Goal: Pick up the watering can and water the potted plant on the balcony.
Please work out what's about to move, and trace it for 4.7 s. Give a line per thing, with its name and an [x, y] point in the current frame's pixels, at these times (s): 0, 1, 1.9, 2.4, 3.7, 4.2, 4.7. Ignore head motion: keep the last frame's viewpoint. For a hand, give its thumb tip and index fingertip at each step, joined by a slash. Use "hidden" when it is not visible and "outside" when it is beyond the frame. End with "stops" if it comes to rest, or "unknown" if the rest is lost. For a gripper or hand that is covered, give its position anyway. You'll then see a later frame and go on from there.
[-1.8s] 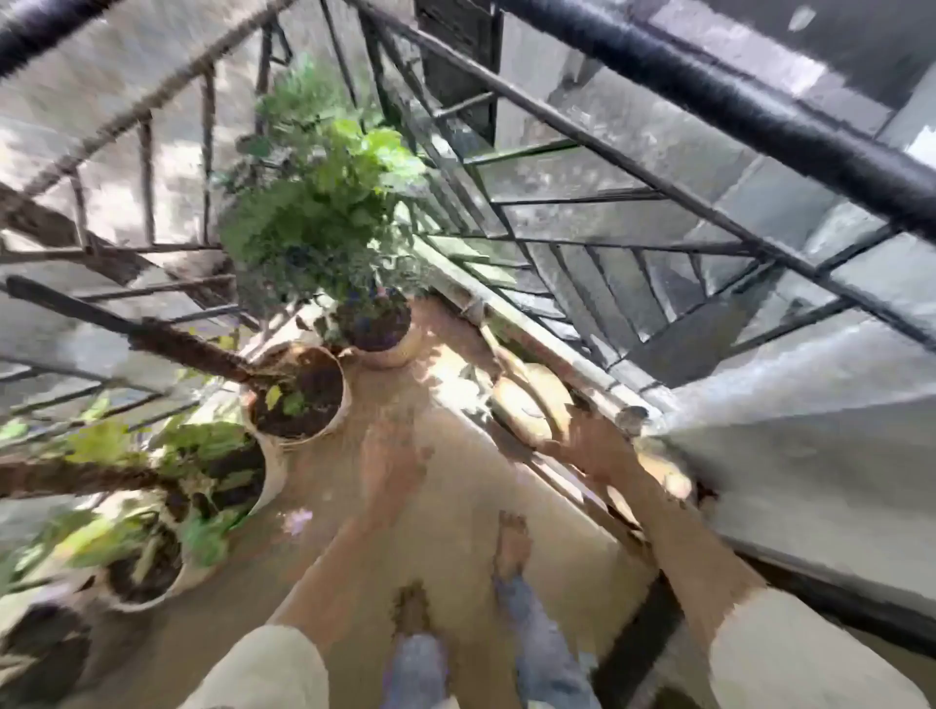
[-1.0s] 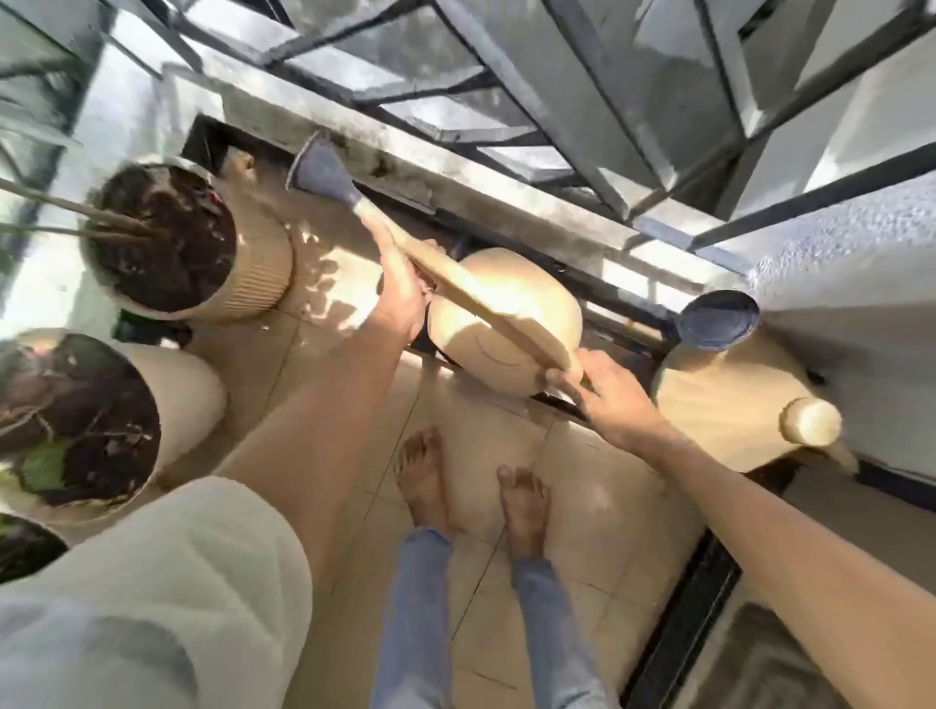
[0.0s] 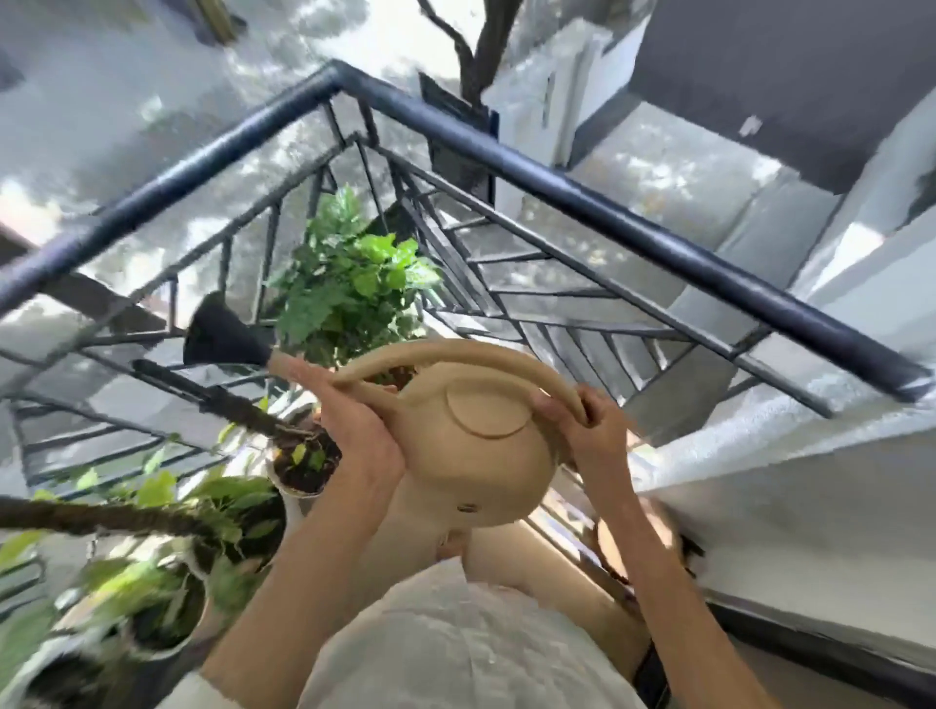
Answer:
tan watering can with arched handle and black nozzle: [465, 431] outside hidden hidden hidden hidden hidden

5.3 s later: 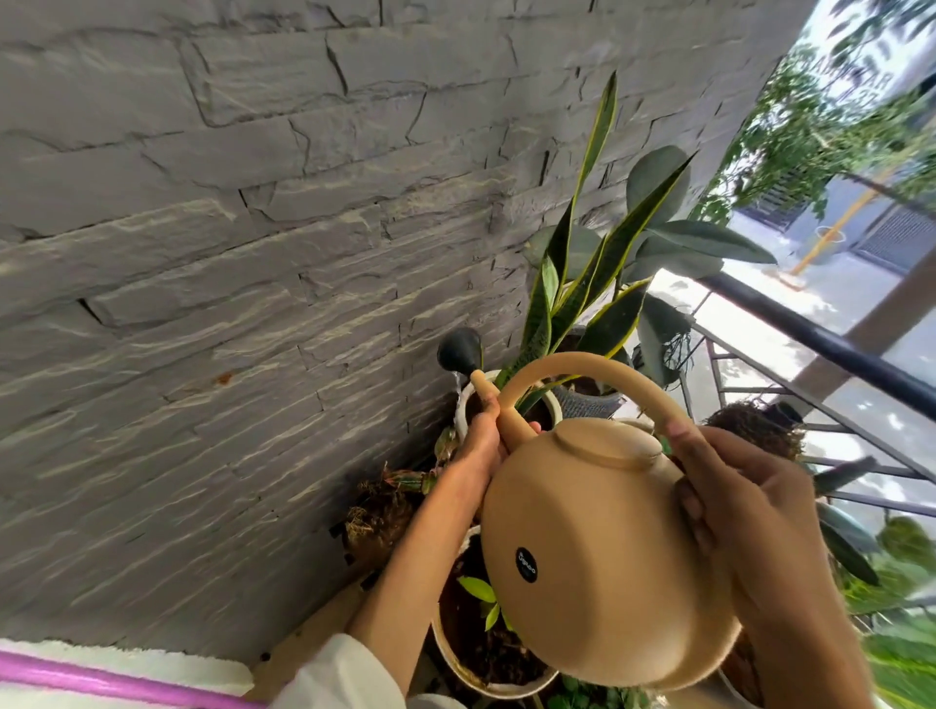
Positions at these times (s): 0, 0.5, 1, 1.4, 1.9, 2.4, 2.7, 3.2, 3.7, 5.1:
tan watering can with arched handle and black nozzle: [600, 534] [584, 473] [589, 447] [607, 425] [769, 387] outside outside outside outside [842, 364]
left hand: [496, 390]/[516, 407] [525, 364]/[548, 384] [532, 335]/[552, 357] [548, 272]/[565, 296] [655, 115]/[659, 173] [918, 210]/[903, 268] outside outside [872, 404]/[906, 445] [693, 328]/[732, 333]
right hand: [686, 417]/[656, 427] [661, 362]/[636, 369] [669, 325]/[644, 329] [751, 306]/[725, 296] outside outside outside outside outside [913, 260]/[900, 253]

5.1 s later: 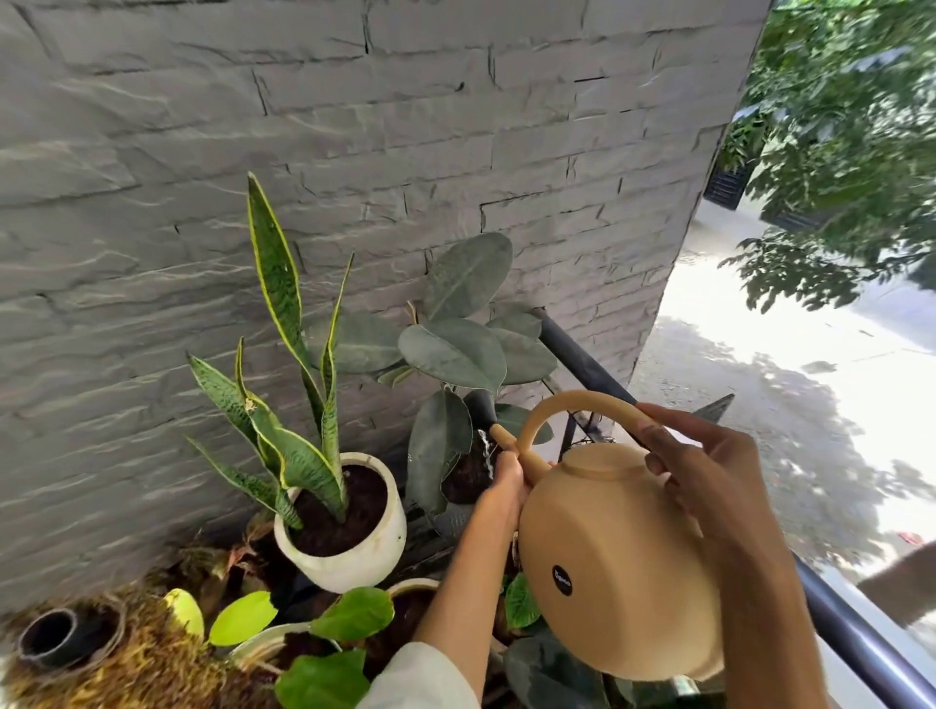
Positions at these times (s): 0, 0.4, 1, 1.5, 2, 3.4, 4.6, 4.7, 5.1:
tan watering can with arched handle and black nozzle: [617, 544] [666, 566] outside outside [787, 678] [667, 656] outside outside outside
left hand: [506, 448]/[547, 463] [530, 454]/[574, 477] [602, 531]/[670, 561] [604, 552]/[661, 583] [594, 515]/[653, 552] [469, 578]/[524, 576] outside outside outside
right hand: [648, 414]/[640, 400] [716, 445]/[703, 426] [901, 574]/[881, 548] [907, 609]/[890, 587] [864, 544]/[843, 524] [673, 544]/[656, 528] outside outside outside

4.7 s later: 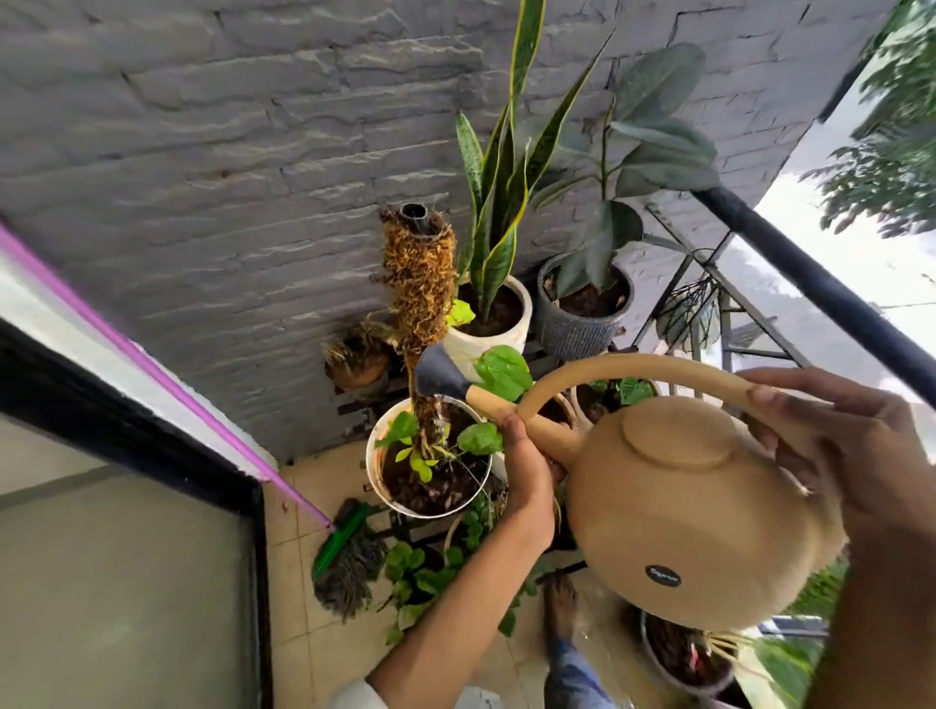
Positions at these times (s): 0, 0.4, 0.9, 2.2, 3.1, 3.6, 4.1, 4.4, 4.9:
tan watering can with arched handle and black nozzle: [684, 494] [684, 531] [612, 499] [609, 702] [565, 679] [610, 663] [774, 692] [791, 657] [808, 620]
left hand: [507, 411]/[538, 424] [501, 442]/[540, 450] [462, 410]/[510, 421] [472, 578]/[487, 561] [430, 589]/[440, 566] [470, 559]/[473, 536] [585, 560]/[583, 538] [599, 542]/[599, 525] [617, 527]/[606, 509]
right hand: [767, 406]/[744, 386] [751, 442]/[733, 417] [650, 405]/[639, 387] [661, 634]/[648, 596] [584, 600]/[571, 572] [678, 601]/[659, 561] [887, 623]/[846, 570] [885, 573]/[857, 546] [911, 555]/[874, 526]

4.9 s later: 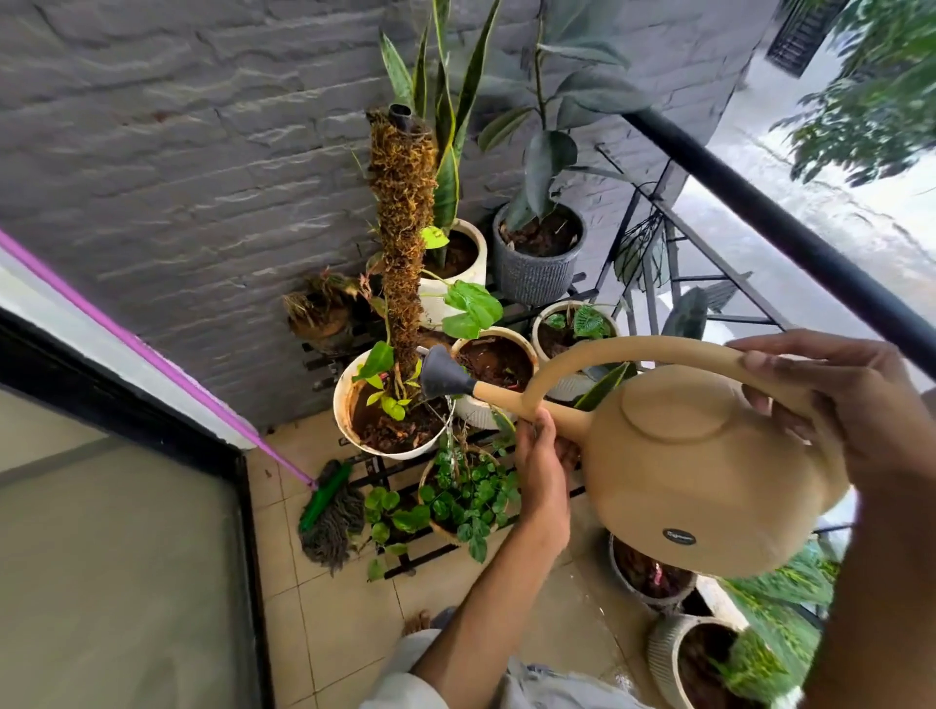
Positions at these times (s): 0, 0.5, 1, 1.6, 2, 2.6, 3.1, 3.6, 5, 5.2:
tan watering can with arched handle and black nozzle: [695, 456] [822, 500] [828, 456] [814, 436] [867, 438] outside outside outside outside hidden
left hand: [546, 412]/[541, 403] [651, 416]/[646, 406] [688, 365]/[666, 385] [682, 352]/[649, 385] [722, 361]/[713, 355] [807, 336]/[803, 338] [841, 297]/[824, 309] [826, 285]/[810, 297] [902, 366]/[883, 369] unknown
right hand: [756, 367]/[734, 354] outside/[909, 400] outside/[910, 382] [913, 365]/[894, 361] outside outside outside outside outside unknown

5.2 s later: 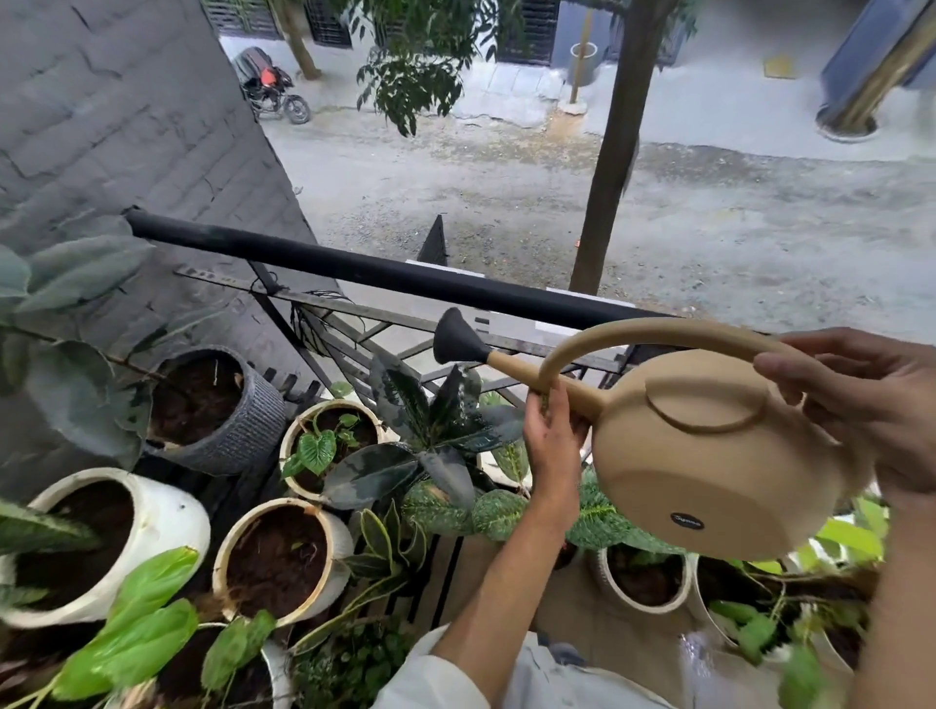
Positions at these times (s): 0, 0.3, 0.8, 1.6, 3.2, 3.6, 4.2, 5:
tan watering can with arched handle and black nozzle: hidden hidden hidden [894, 564] [893, 669] outside outside outside

